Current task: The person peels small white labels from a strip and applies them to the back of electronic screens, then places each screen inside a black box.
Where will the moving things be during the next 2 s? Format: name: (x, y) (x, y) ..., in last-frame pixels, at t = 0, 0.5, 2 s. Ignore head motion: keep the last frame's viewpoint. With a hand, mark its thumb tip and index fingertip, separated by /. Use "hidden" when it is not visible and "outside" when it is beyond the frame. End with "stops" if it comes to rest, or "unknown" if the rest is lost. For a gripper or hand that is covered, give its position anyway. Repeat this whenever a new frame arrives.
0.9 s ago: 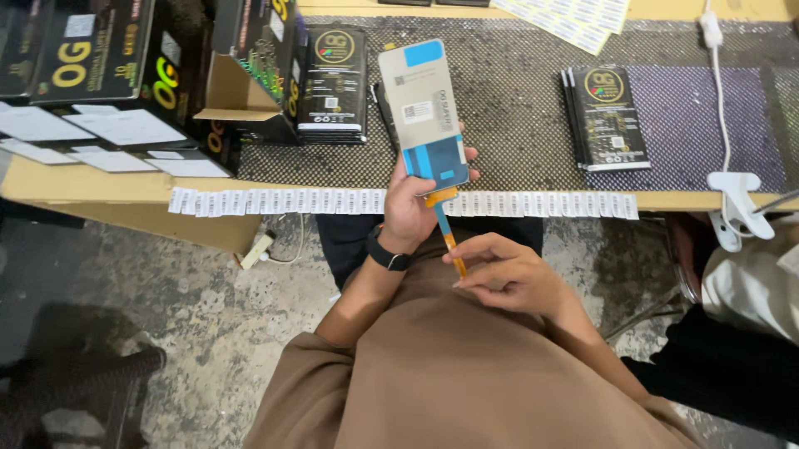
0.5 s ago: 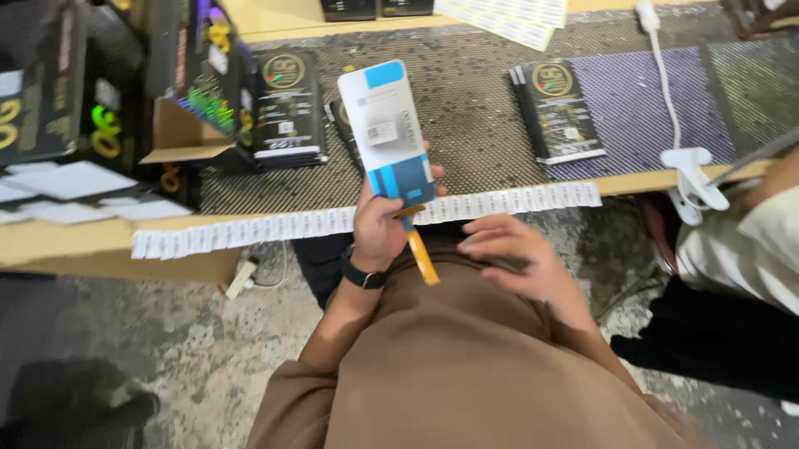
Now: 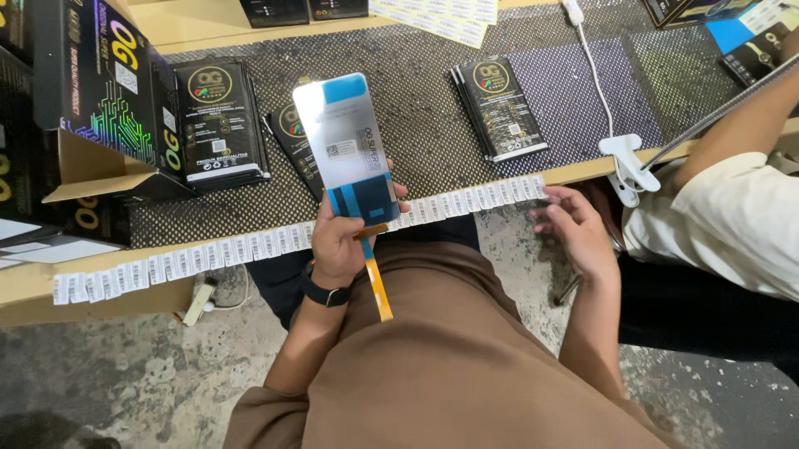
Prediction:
phone screen with blue film and orange flex cable: (346, 150) (367, 158) (385, 167)
small white label: (539, 187) (517, 181) (374, 160)
left hand: (364, 225)/(359, 159) (376, 229)/(378, 163) (391, 233)/(387, 181)
right hand: (552, 210)/(548, 193) (535, 198)/(530, 186) (359, 166)/(403, 129)

